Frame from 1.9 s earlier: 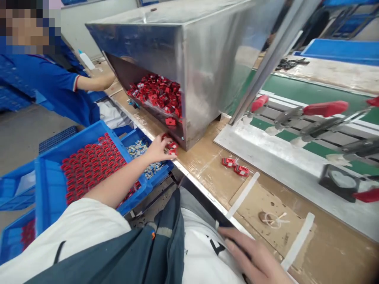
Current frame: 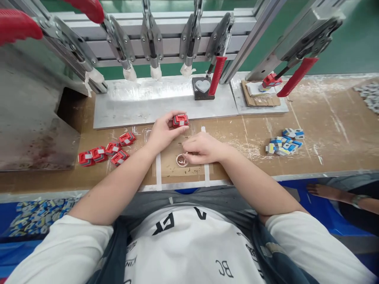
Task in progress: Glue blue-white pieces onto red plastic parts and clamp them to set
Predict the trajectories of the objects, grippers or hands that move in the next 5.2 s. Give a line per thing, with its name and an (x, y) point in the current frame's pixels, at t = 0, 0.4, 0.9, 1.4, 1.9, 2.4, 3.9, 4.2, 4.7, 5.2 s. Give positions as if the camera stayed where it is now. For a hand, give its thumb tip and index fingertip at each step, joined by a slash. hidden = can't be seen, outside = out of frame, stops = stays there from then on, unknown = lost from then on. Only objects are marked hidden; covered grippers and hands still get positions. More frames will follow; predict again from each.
red plastic part: (181, 121) (184, 127) (183, 129) (182, 129) (182, 129) (180, 120) (177, 109) (178, 108) (182, 112) (184, 111)
blue-white piece: hidden hidden hidden hidden hidden hidden (203, 120) (205, 119) (209, 98) (207, 99)
cotton swab: hidden (188, 157) (194, 121) (193, 123) (191, 125) hidden hidden hidden hidden hidden
left hand: (189, 129)/(187, 115) (192, 137)/(188, 124) (191, 137)/(187, 127) (190, 136)/(187, 126) (188, 136)/(187, 126) (191, 125)/(185, 110) (185, 110)/(174, 105) (186, 111)/(176, 101) (183, 111)/(184, 107) (186, 113)/(184, 104)
right hand: (184, 155)/(196, 155) (186, 154)/(200, 155) (201, 114)/(206, 127) (199, 117)/(205, 127) (196, 119)/(203, 128) (179, 156)/(190, 155) (210, 141)/(208, 132) (202, 125)/(201, 119) (212, 99)/(209, 102) (204, 106)/(199, 96)

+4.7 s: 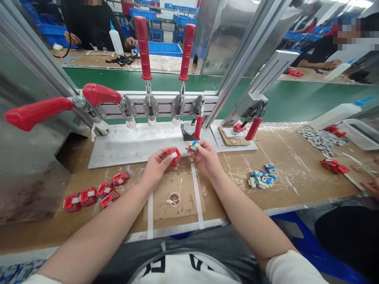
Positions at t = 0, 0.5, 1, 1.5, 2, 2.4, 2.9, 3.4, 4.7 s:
red plastic part: (174, 155) (177, 153) (178, 157) (177, 157) (185, 138) (188, 132) (190, 125) stops
blue-white piece: (194, 146) (193, 147) (189, 157) (184, 158) (192, 141) hidden hidden hidden hidden
red toggle clamp handle: (198, 128) (198, 128) (198, 128) (198, 128) (198, 128) (211, 123) (218, 111) (206, 122) (199, 128)
left hand: (175, 155)/(175, 149) (177, 157)/(175, 147) (176, 156)/(177, 154) (177, 155)/(178, 153) (191, 140)/(183, 132) (192, 136)/(188, 129) (194, 128)/(190, 122) stops
right hand: (196, 147)/(195, 146) (191, 151)/(187, 141) (186, 166)/(181, 148) (181, 165)/(175, 152) (199, 139)/(206, 124) (211, 113)/(208, 108) (214, 101)/(208, 98) (203, 129)/(202, 110) (260, 112)/(266, 109)

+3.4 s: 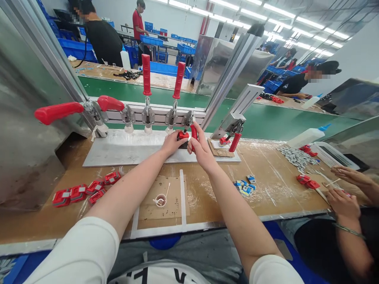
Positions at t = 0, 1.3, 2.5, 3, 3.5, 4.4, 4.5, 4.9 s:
red plastic part: hidden hidden hidden (111, 181) (163, 162) (164, 172) stops
left hand: (185, 139)/(184, 133) (186, 138)/(183, 132) (180, 147)/(180, 136) (115, 186)/(112, 180) (164, 169)/(166, 161) (169, 177)/(167, 169) stops
right hand: (191, 138)/(192, 122) (241, 129)/(246, 127) (271, 147)/(278, 146) (159, 192)/(173, 190) (159, 195)/(171, 197) (173, 160)/(182, 167) stops

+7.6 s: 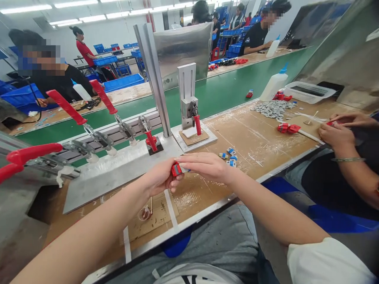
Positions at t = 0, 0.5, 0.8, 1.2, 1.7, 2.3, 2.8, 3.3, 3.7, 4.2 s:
red plastic part: (176, 170) (180, 151) (191, 142) (193, 140) (186, 128) (189, 125) (193, 126) (190, 126) (192, 130) (192, 130)
red toggle clamp handle: (198, 125) (198, 125) (198, 125) (198, 125) (203, 112) (203, 97) (203, 112) (201, 121) (199, 126) (199, 126)
left hand: (185, 157)/(184, 167) (182, 143)/(185, 150) (192, 133)/(190, 142) (200, 145)/(196, 139) (188, 132)/(185, 126) (194, 130)/(191, 126) (196, 130)/(192, 126) (195, 130)/(193, 126) (174, 154)/(171, 153) (157, 138)/(154, 144)
right hand: (189, 170)/(178, 169) (185, 156)/(178, 140) (190, 143)/(189, 136) (193, 137)/(193, 145) (200, 115)/(205, 109) (200, 93)/(203, 95) (202, 114)/(197, 114) (198, 125)/(197, 126) (193, 128)/(200, 125) (150, 147)/(148, 141)

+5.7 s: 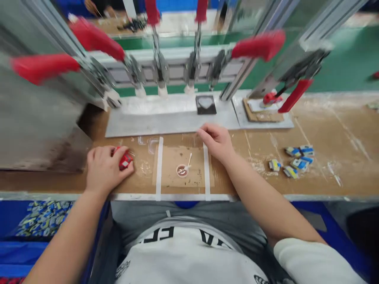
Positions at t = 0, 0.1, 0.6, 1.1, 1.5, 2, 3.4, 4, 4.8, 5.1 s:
red plastic part: (125, 160) (125, 160) (137, 154) (151, 146) (182, 141) (183, 143) (184, 133) (187, 139) (194, 137) (210, 116)
blue-white piece: (274, 165) (274, 165) (274, 165) (274, 165) (274, 165) (274, 165) (277, 163) (198, 134) (204, 131) hidden
cotton swab: hidden hidden hidden hidden (187, 170) (190, 137) hidden hidden hidden hidden
left hand: (130, 162)/(127, 151) (132, 162)/(130, 151) (143, 164)/(140, 154) (155, 152)/(156, 141) (188, 148)/(187, 138) (188, 150)/(188, 138) (192, 140)/(184, 124) (195, 150)/(190, 132) (199, 126)/(200, 138) (213, 108)/(209, 117)
right hand: (196, 132)/(200, 141) (190, 145)/(198, 150) (186, 171)/(201, 168) (184, 167)/(197, 168) (187, 165)/(202, 166) (195, 131)/(203, 141) (277, 163)/(276, 166) (196, 139)/(195, 131) (203, 144)/(199, 132) (204, 119)/(205, 110)

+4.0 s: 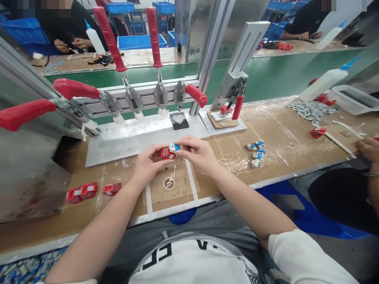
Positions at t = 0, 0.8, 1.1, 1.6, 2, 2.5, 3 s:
red plastic part: (167, 153) (172, 151) (183, 130) (176, 117) (177, 115) stops
red toggle clamp handle: (196, 95) (196, 95) (196, 95) (192, 103) (197, 91) (192, 100) (186, 101)
left hand: (175, 161)/(169, 147) (174, 141)/(178, 150) (183, 125)/(183, 132) (181, 121)/(179, 115) (180, 118)/(177, 113) stops
right hand: (174, 152)/(172, 145) (181, 155)/(176, 146) (179, 134)/(179, 126) (187, 105)/(187, 108) (186, 80)/(183, 87) (188, 93)/(183, 95) (187, 108)/(182, 105)

